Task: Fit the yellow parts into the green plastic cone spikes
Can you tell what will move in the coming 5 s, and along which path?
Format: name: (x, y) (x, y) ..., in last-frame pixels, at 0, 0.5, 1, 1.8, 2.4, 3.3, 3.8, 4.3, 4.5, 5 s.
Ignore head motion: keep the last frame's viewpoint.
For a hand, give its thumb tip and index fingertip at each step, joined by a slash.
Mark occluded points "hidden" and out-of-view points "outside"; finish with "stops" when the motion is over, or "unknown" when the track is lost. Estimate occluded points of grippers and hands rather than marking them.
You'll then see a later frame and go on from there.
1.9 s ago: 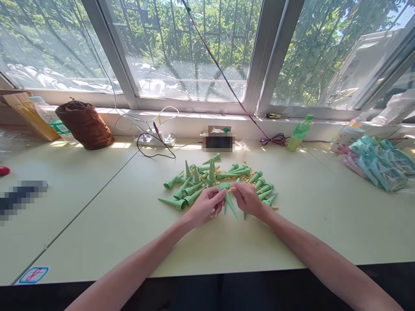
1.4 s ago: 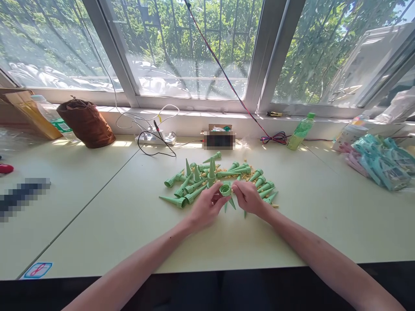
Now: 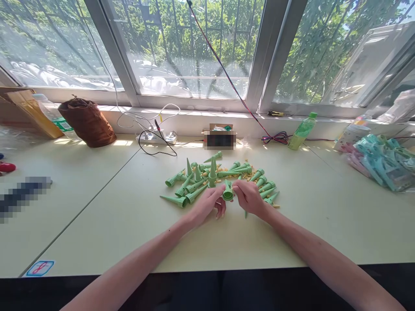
green plastic cone spike: (228, 192) (226, 187) (228, 189) (232, 200) (229, 190) (226, 193) (229, 192) (226, 187) stops
left hand: (226, 185)/(231, 202) (231, 194)/(232, 189) (223, 182)/(229, 212) (231, 195)/(226, 196) (231, 196)/(226, 192) (224, 183)/(235, 206) (229, 189)/(228, 203) (230, 195)/(230, 190) (229, 194)/(229, 190) (223, 185)/(231, 209)

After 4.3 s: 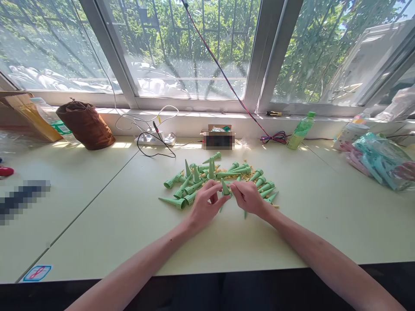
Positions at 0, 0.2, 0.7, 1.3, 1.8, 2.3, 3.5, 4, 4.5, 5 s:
green plastic cone spike: (225, 188) (225, 189) (227, 190) (230, 197) (227, 190) (227, 185) (225, 193) (225, 187) (227, 188) (228, 190)
left hand: (229, 196)/(229, 191) (228, 195)/(228, 191) (222, 186)/(230, 210) (229, 193)/(228, 200) (229, 195)/(228, 194) (231, 194)/(226, 199) (225, 188)/(228, 200) (230, 195)/(228, 193) (229, 194)/(229, 189) (225, 186)/(231, 210)

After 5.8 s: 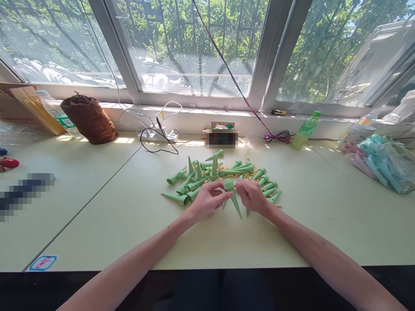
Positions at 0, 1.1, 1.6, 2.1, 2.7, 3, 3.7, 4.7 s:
green plastic cone spike: (233, 197) (228, 190) (231, 194) (229, 188) (231, 188) (230, 188) stops
left hand: (233, 194)/(230, 192) (226, 181)/(236, 204) (231, 188)/(230, 202) (234, 197)/(230, 195) (227, 183)/(233, 207) (229, 184)/(233, 201) (232, 194)/(229, 187) (227, 181)/(234, 201)

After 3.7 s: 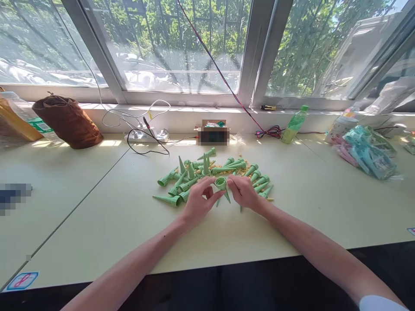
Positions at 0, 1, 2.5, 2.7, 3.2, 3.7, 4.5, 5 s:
left hand: (225, 192)/(222, 186) (219, 180)/(228, 199) (221, 181)/(226, 197) (221, 183)/(224, 197) (227, 194)/(223, 187) (222, 190)/(225, 184) (223, 187)/(223, 197) (224, 193)/(226, 189)

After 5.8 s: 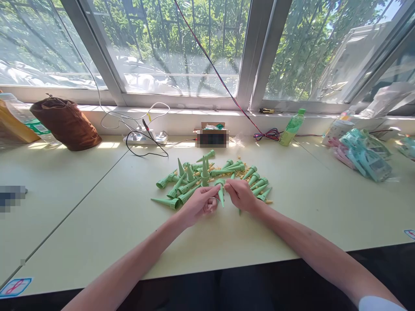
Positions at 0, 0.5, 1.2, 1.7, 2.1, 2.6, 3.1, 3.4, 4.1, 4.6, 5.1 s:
green plastic cone spike: (221, 193) (222, 190) (223, 186) (222, 196) (220, 188) (222, 189) (224, 195) (224, 199) (221, 193) (226, 186) (218, 186)
left hand: (221, 186)/(219, 201) (227, 197)/(222, 192) (220, 183)/(223, 200) (223, 189)/(224, 202) (225, 195)/(222, 197) (223, 197)/(226, 189) (224, 186)/(228, 206) (224, 189)/(221, 204) (225, 200)/(223, 198) (220, 187)/(217, 189) (225, 193)/(224, 196)
right hand: (226, 185)/(231, 195) (226, 182)/(234, 194) (231, 180)/(237, 193) (224, 187)/(231, 199) (224, 185)/(231, 197) (226, 183)/(232, 195) (227, 184)/(234, 196) (226, 185)/(230, 197) (225, 184)/(233, 199) (233, 180)/(237, 193) (223, 186)/(230, 197)

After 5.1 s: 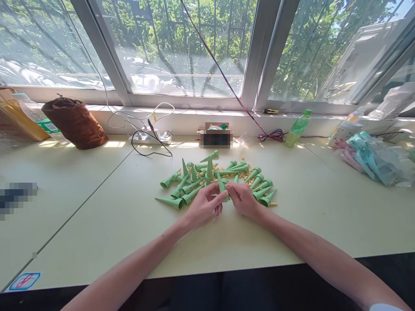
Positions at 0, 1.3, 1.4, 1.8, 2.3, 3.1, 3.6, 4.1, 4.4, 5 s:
green plastic cone spike: (222, 187) (224, 191) (225, 192) (223, 190) (224, 185) (225, 196) (225, 191) (225, 194) stops
right hand: (227, 186)/(234, 198) (228, 185)/(236, 197) (229, 188)/(236, 199) (227, 186)/(233, 199) (222, 194)/(233, 200) (237, 172)/(237, 176) (231, 180)/(226, 178) (229, 183)/(225, 181) (230, 183)/(224, 180) (232, 184)/(228, 184)

